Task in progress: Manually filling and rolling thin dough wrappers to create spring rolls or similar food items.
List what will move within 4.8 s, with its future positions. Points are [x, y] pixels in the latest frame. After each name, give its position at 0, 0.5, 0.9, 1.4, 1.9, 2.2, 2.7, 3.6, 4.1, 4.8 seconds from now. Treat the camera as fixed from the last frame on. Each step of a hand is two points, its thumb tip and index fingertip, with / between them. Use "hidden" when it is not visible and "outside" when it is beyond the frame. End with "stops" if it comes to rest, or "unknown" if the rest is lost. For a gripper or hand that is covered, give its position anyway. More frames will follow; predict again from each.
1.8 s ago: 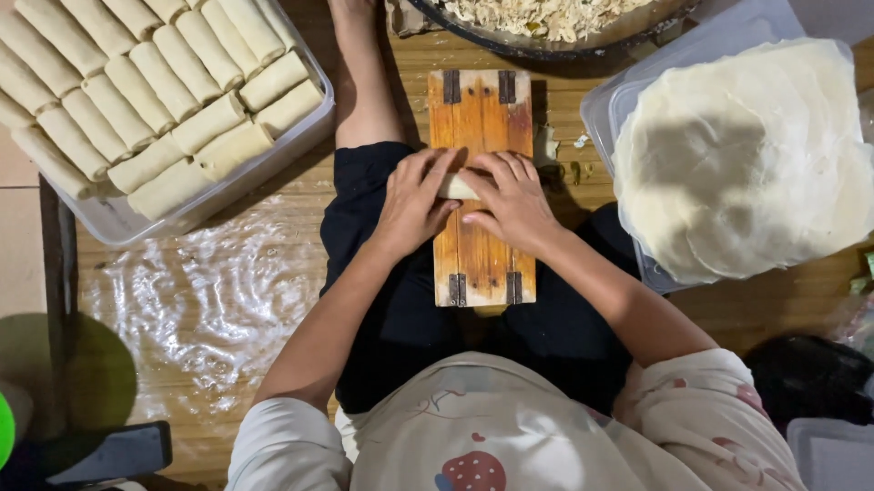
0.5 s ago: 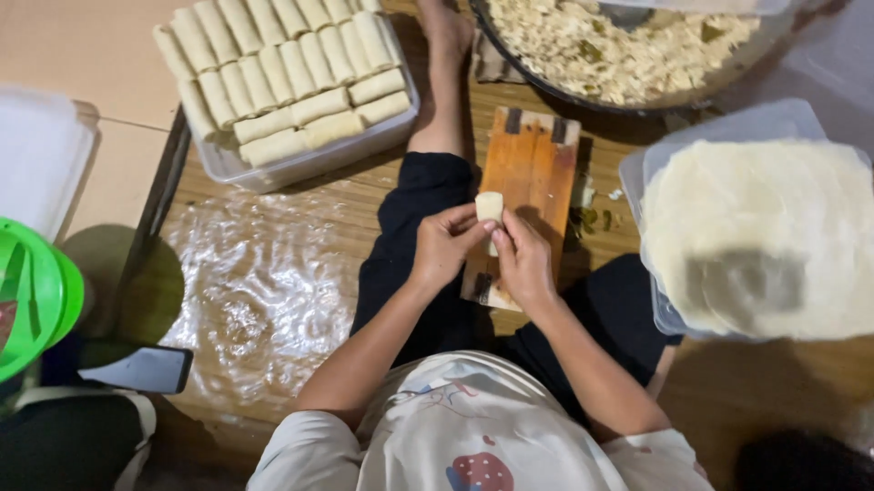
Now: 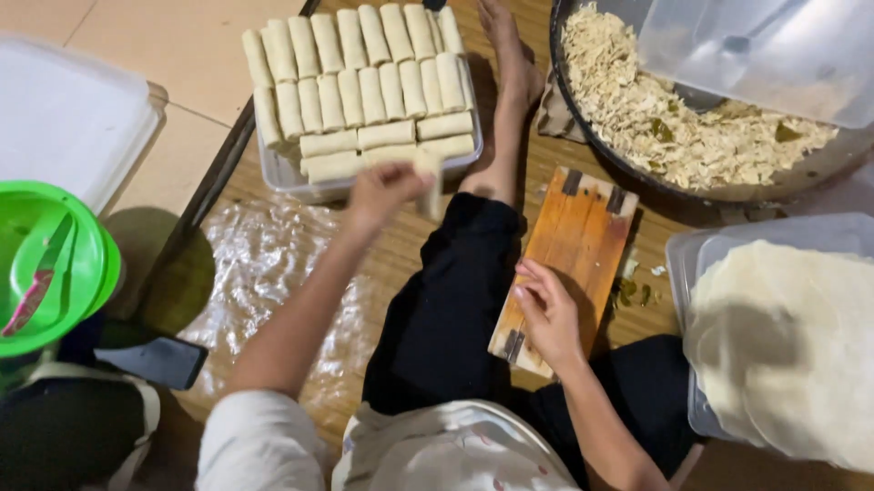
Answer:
pale spring roll: [427, 181] [433, 8] [433, 25] [437, 31] stops
dough wrapper made into a spring roll: hidden hidden hidden hidden hidden [792, 364] [792, 364] [789, 375] [872, 422] outside
left hand: [428, 184]/[418, 168] outside outside outside [563, 277]/[576, 238] [576, 322]/[582, 291] [578, 322]/[579, 291] [566, 322]/[570, 297] [562, 321]/[567, 298] [799, 465]/[847, 430]
right hand: [517, 293]/[526, 261] [514, 273]/[519, 250] [508, 271]/[514, 246] [515, 276]/[523, 251] [755, 350]/[746, 338] [782, 390]/[789, 397] [738, 381]/[761, 395] [786, 371]/[792, 379] outside outside

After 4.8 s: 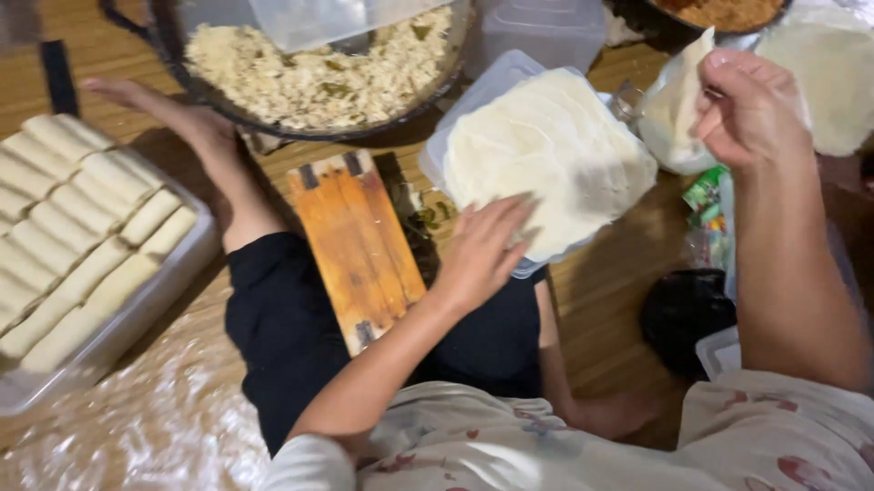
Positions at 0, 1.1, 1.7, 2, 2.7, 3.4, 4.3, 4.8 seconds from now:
dough wrapper made into a spring roll: [679, 102] [325, 325] [345, 275] [340, 227] [336, 236] [343, 251] stops
left hand: [532, 243]/[532, 199] [312, 329]/[310, 327] [321, 292]/[303, 258] [296, 220]/[292, 222] [317, 274]/[324, 254] [342, 315]/[321, 272] [330, 208]/[318, 182] [256, 204]/[250, 195]
right hand: [714, 69]/[708, 64] [344, 299]/[347, 308] [383, 271]/[380, 258] [380, 198]/[367, 187] [384, 251]/[367, 240] [353, 228]/[365, 210] [330, 141]/[326, 133] [259, 104]/[246, 93]

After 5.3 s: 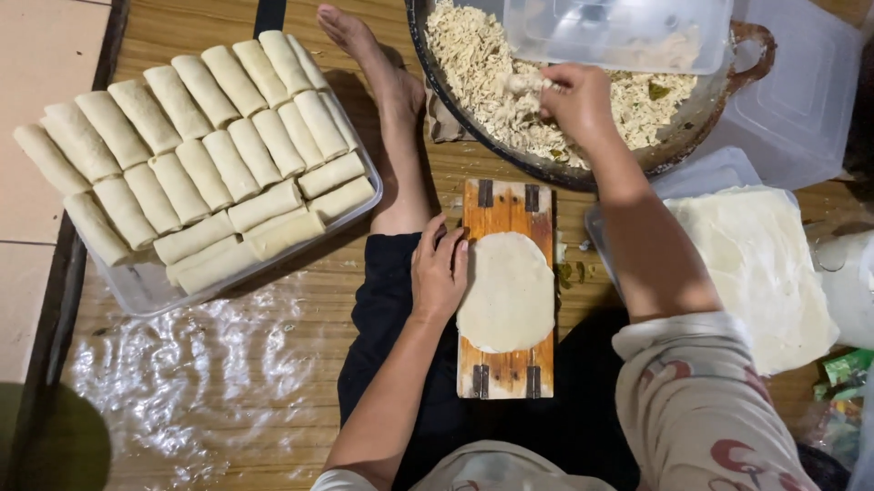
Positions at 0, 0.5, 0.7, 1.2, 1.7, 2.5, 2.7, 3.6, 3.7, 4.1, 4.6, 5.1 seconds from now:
pinch of shredded filling: [527, 86] [546, 96] [533, 197] [503, 331] [501, 325] [509, 323] [516, 332] [512, 340] [512, 339] [505, 337] [515, 339] [512, 341]
left hand: [464, 244]/[460, 231] [465, 246]/[460, 232] [455, 260]/[452, 242] [493, 346]/[486, 341] [493, 349]/[489, 336] [509, 345]/[504, 335] [506, 346]/[507, 335] [490, 340]/[485, 336] [478, 348]/[474, 344] [485, 354]/[478, 350] [486, 366]/[481, 358] [503, 370]/[506, 375]
right hand: [545, 96]/[539, 77] [563, 103]/[556, 82] [553, 204]/[538, 177] [523, 335]/[520, 323] [513, 343]/[511, 337] [520, 335]/[518, 337] [536, 337]/[531, 337] [628, 247]/[630, 248] [613, 224]/[611, 221] [499, 367]/[495, 316] [522, 351]/[515, 322] [535, 352]/[535, 348]

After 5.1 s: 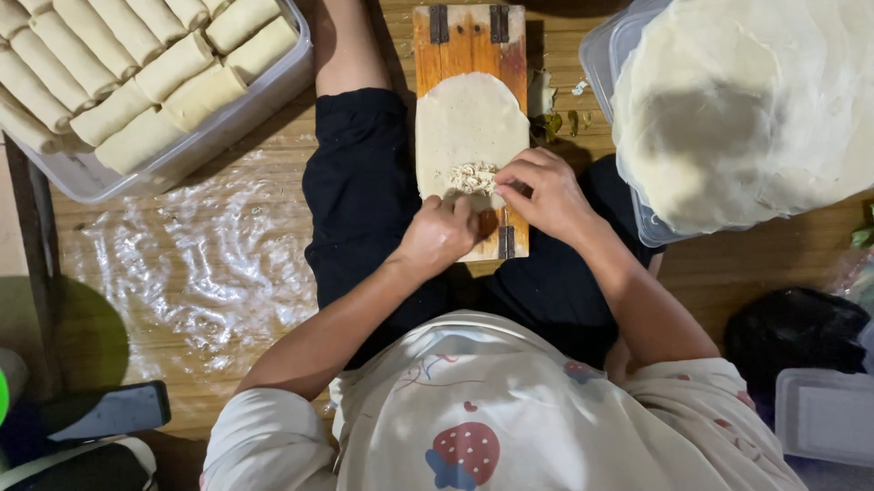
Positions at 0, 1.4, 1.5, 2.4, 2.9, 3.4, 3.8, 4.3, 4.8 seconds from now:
dough wrapper made into a spring roll: [472, 142] [475, 129] [474, 129] [467, 129] [448, 129] [452, 133] [443, 132] stops
left hand: [461, 210]/[465, 215] [463, 171]/[472, 139] [493, 197]/[497, 157] [501, 198]/[501, 166] [470, 196]/[492, 153] [488, 206]/[477, 157] [432, 182]/[397, 163] [425, 176]/[416, 176] [440, 176]/[443, 168]
right hand: [500, 189]/[498, 183] [497, 170]/[497, 146] [496, 168]/[497, 147] [508, 235]/[523, 193] [476, 238]/[505, 191] [519, 206]/[538, 168] [444, 184]/[446, 179] [438, 167]/[433, 165] [440, 124]/[444, 98]

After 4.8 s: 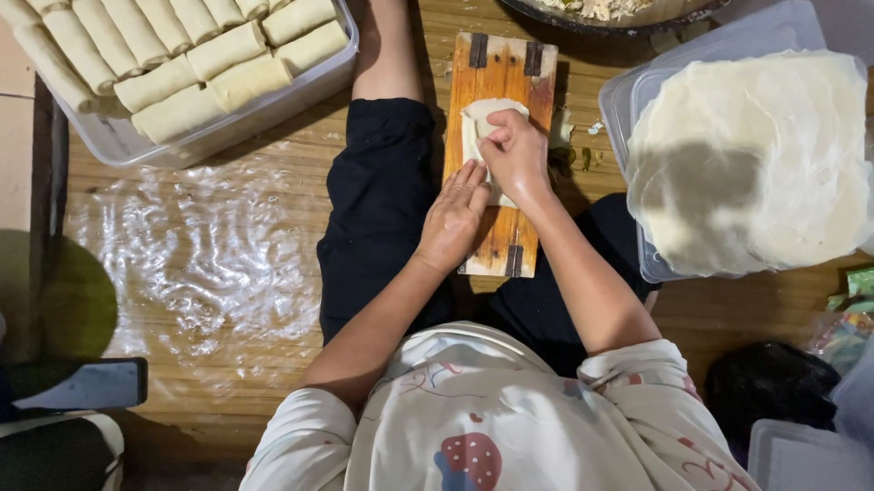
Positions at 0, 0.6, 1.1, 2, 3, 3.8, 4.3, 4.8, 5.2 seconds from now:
dough wrapper made into a spring roll: [489, 150] [491, 151] [498, 151] [517, 142] [520, 120] [517, 87] [516, 78] [498, 162] [491, 167]
left hand: [481, 192]/[485, 184] [482, 195]/[488, 186] [505, 201]/[493, 179] [500, 196]/[504, 183] [499, 136]/[490, 134] [490, 84]/[507, 50] [499, 100]/[501, 57] [485, 173]/[481, 112] [479, 178]/[492, 149]
right hand: [483, 146]/[489, 123] [492, 145]/[498, 120] [515, 152]/[520, 139] [517, 200]/[524, 185] [533, 151]/[535, 141] [535, 85]/[518, 68] [525, 104]/[517, 79] [501, 180]/[514, 138] [496, 190]/[492, 159]

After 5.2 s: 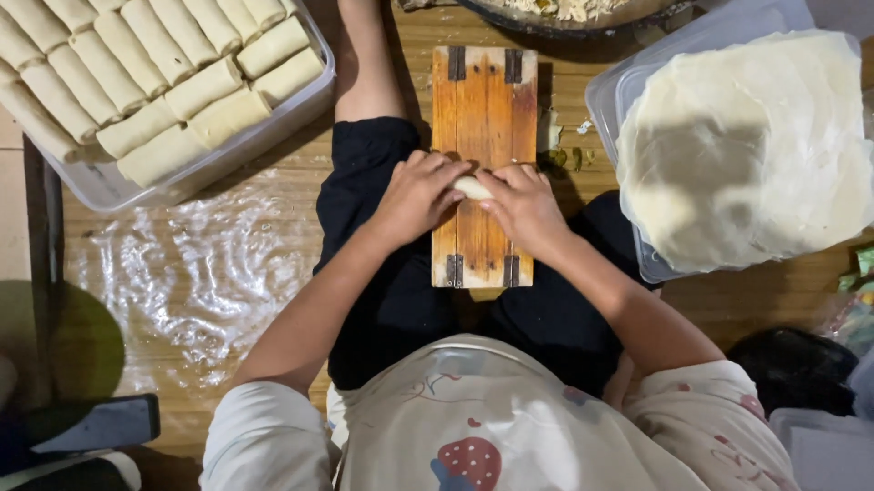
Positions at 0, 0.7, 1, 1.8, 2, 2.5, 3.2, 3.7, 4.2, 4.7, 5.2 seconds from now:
dough wrapper made into a spring roll: [471, 187] [468, 217] [471, 201] outside outside outside stops
thin round dough wrapper: hidden hidden hidden hidden hidden hidden [740, 178] [740, 178] [743, 195] [761, 220] [841, 242]
left hand: [463, 196]/[473, 166] [455, 230]/[467, 202] [460, 224]/[438, 165] outside outside outside [735, 184]/[705, 124] [721, 192]/[700, 128] [746, 276]/[740, 224] [735, 238]/[732, 234] outside
right hand: [482, 206]/[475, 174] [462, 233]/[470, 202] [463, 228]/[474, 189] [461, 207]/[462, 166] [462, 214]/[467, 172] [613, 216]/[611, 205] [756, 173]/[754, 166] [739, 174]/[740, 169] [682, 187]/[710, 193] [742, 207]/[754, 194] outside

